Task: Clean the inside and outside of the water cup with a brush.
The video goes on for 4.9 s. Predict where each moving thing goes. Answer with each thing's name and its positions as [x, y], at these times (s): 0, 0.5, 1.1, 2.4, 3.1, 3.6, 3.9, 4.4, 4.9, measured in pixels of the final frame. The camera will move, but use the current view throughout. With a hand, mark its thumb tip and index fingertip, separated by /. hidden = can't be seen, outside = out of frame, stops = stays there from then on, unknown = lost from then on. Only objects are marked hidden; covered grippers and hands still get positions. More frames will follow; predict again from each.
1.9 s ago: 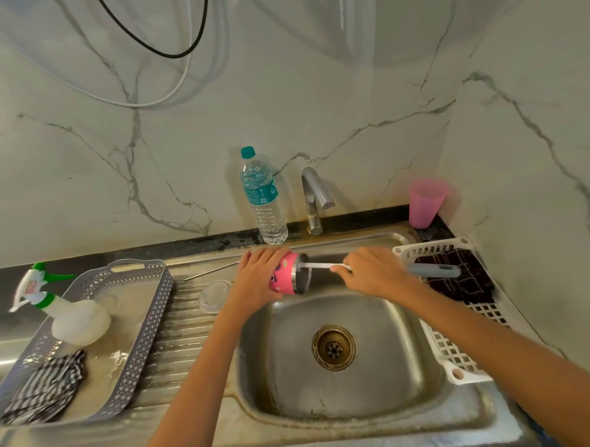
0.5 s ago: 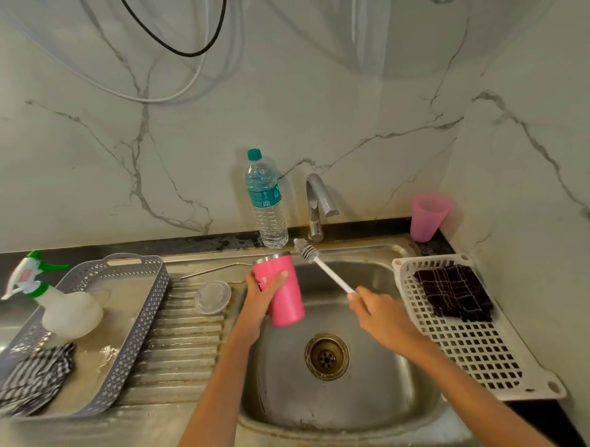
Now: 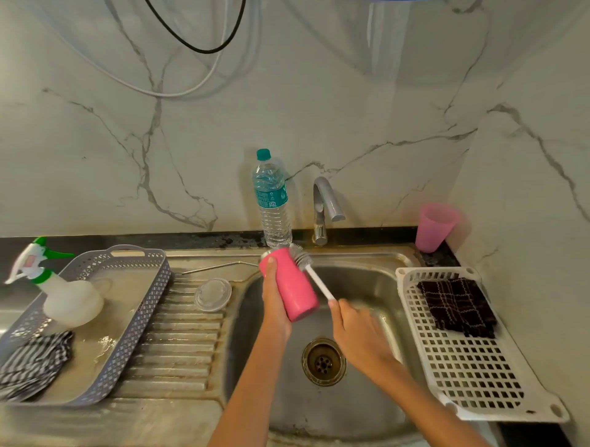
pink cartoon bear tumbler: [290, 284] [295, 281] [296, 282] [290, 283] [295, 275] [281, 273] [281, 273] [296, 282] [277, 273]
white and grey bottle brush: [324, 290] [328, 280] [328, 276] [329, 292] [332, 271] [334, 297] [332, 300] [337, 287] [332, 309]
left hand: [277, 261]/[283, 270] [280, 257]/[290, 267] [285, 255]/[292, 268] [284, 249]/[288, 268] [285, 247]/[294, 265] [271, 244]/[284, 260] [268, 245]/[284, 257] [288, 249]/[291, 268] [270, 242]/[275, 264]
right hand: [334, 301]/[336, 317] [335, 293]/[338, 310] [334, 283]/[339, 299] [338, 298]/[344, 316] [339, 276]/[342, 293] [345, 304]/[351, 325] [342, 306]/[346, 325] [344, 292]/[349, 307] [345, 313]/[348, 326]

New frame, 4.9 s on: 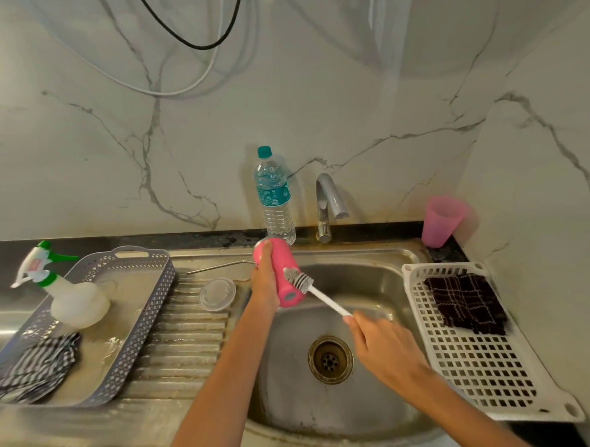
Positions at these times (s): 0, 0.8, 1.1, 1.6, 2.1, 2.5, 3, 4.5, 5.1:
pink cartoon bear tumbler: [281, 272] [304, 279] [285, 279] [293, 277] [291, 279] [300, 284] [288, 276] [300, 269] [300, 268]
white and grey bottle brush: [337, 308] [337, 275] [329, 296] [335, 281] [333, 277] [326, 277] [320, 298] [328, 274] [334, 274]
left hand: [273, 240]/[278, 262] [294, 250]/[297, 264] [270, 252]/[287, 263] [275, 255]/[297, 264] [271, 258]/[298, 264] [284, 251]/[294, 268] [271, 243]/[285, 260] [284, 234]/[290, 253] [282, 242]/[302, 253]
right hand: [350, 312]/[354, 325] [346, 282]/[352, 300] [341, 303]/[344, 322] [344, 288]/[350, 309] [343, 286]/[348, 304] [333, 285]/[337, 302] [328, 307]/[333, 324] [334, 283]/[341, 300] [341, 283]/[345, 307]

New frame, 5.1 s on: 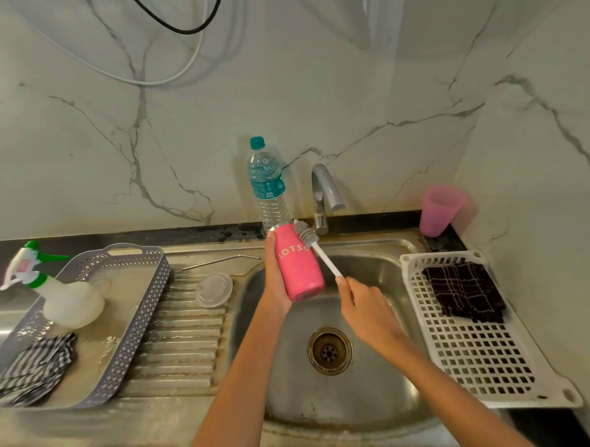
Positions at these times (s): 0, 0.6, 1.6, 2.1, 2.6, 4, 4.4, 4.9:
pink cartoon bear tumbler: [297, 262] [274, 256] [291, 270] [291, 280] [288, 269] [269, 251] [280, 255] [285, 256]
white and grey bottle brush: [332, 267] [327, 292] [325, 267] [317, 290] [319, 282] [319, 287] [328, 282] [321, 269]
left hand: [278, 236]/[299, 247] [253, 232]/[279, 239] [269, 247]/[297, 254] [276, 243]/[288, 257] [265, 243]/[279, 253] [248, 224]/[250, 233] [259, 227]/[267, 235] [261, 226]/[281, 240]
right hand: [339, 277]/[344, 300] [335, 304]/[340, 329] [331, 279]/[331, 300] [323, 300]/[327, 325] [325, 291]/[324, 315] [327, 297]/[334, 325] [334, 289]/[342, 318] [327, 276]/[330, 304]

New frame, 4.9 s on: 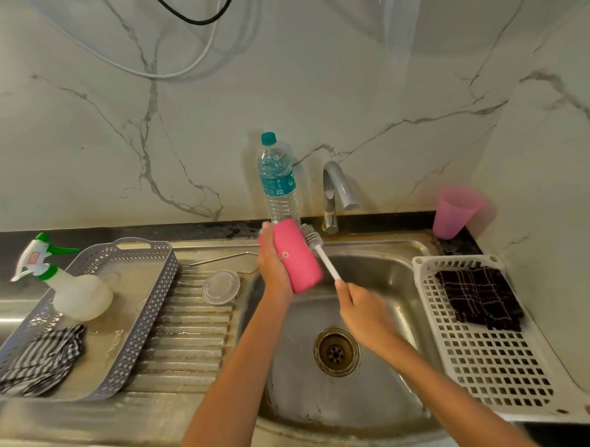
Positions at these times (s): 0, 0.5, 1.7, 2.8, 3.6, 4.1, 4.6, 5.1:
pink cartoon bear tumbler: [294, 255] [292, 261] [293, 275] [300, 274] [289, 266] [276, 256] [277, 267] [305, 279]
white and grey bottle brush: [332, 270] [325, 277] [332, 278] [332, 263] [328, 274] [335, 289] [340, 288] [356, 285]
left hand: [271, 224]/[290, 238] [268, 229]/[279, 244] [263, 251]/[291, 257] [281, 248]/[302, 257] [268, 244]/[290, 249] [250, 237]/[274, 239] [253, 250]/[255, 265] [286, 274]/[271, 277]
right hand: [338, 277]/[340, 306] [330, 286]/[333, 312] [338, 288]/[342, 315] [335, 271]/[335, 296] [335, 282]/[340, 311] [341, 298]/[355, 330] [343, 296]/[355, 325] [326, 275]/[338, 278]

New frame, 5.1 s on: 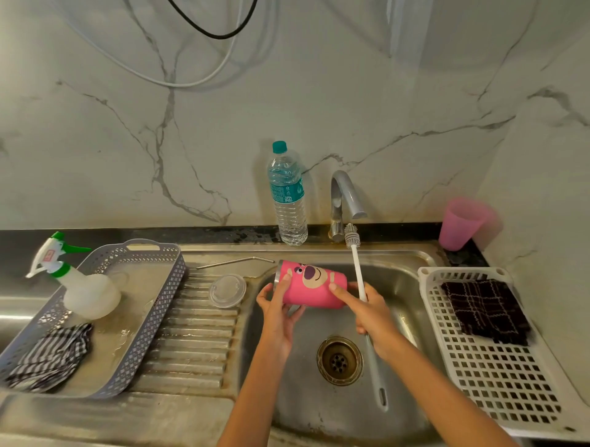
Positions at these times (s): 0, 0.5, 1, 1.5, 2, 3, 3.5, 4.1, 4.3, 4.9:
pink cartoon bear tumbler: [312, 285] [318, 293] [304, 293] [307, 290] [299, 276] [317, 275] [297, 265] [300, 258] [312, 262] [296, 277]
white and grey bottle brush: [362, 293] [367, 292] [346, 284] [340, 287] [341, 288] [345, 270] [348, 285] [351, 278] [355, 269] [351, 272]
left hand: [293, 280]/[277, 282] [313, 290]/[275, 268] [322, 304]/[301, 270] [324, 300]/[301, 264] [318, 289]/[291, 253] [333, 292]/[306, 253] [318, 280]/[291, 246] [321, 273]/[290, 241] [330, 279]/[301, 243] [316, 294]/[289, 255]
right hand: [333, 282]/[344, 285] [334, 287]/[346, 284] [356, 293]/[359, 314] [349, 293]/[354, 312] [349, 295]/[355, 313] [351, 277]/[355, 294] [357, 289]/[362, 307] [362, 283]/[366, 300] [363, 274]/[368, 291] [359, 276]/[363, 294]

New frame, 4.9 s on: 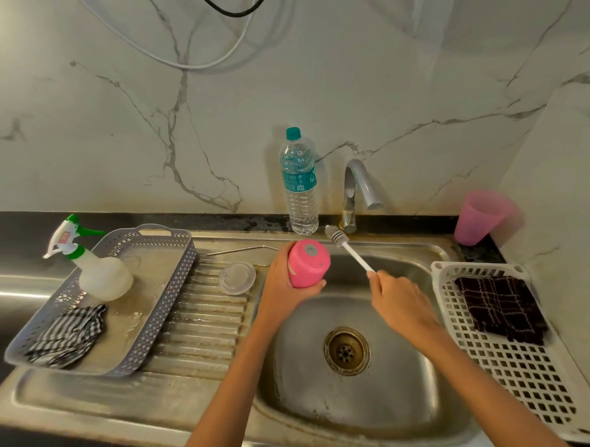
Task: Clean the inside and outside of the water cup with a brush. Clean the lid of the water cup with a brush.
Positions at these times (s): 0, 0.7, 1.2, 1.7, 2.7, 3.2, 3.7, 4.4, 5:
pink cartoon bear tumbler: [307, 266] [203, 303] stops
white and grey bottle brush: [363, 264] [344, 288] [340, 302] [356, 309] [323, 324] [336, 288] [331, 296] [334, 290] [340, 272]
clear round plastic lid: [237, 277] [237, 277] [237, 277] [253, 284] [291, 300] [291, 275] [291, 259] [294, 266] [298, 249]
left hand: [326, 285]/[300, 244] [229, 303]/[183, 284] [274, 274]/[245, 253] [261, 265]/[242, 258] [298, 275]/[310, 281] [292, 253]/[307, 260] [292, 238]/[306, 245] [311, 248]/[310, 252] [297, 229]/[314, 237]
right hand: [371, 268]/[375, 286] [351, 295]/[362, 323] [349, 307]/[354, 331] [355, 318]/[361, 331] [329, 321]/[341, 326] [344, 291]/[350, 304] [339, 301]/[345, 313] [341, 290]/[353, 296] [347, 277]/[351, 299]

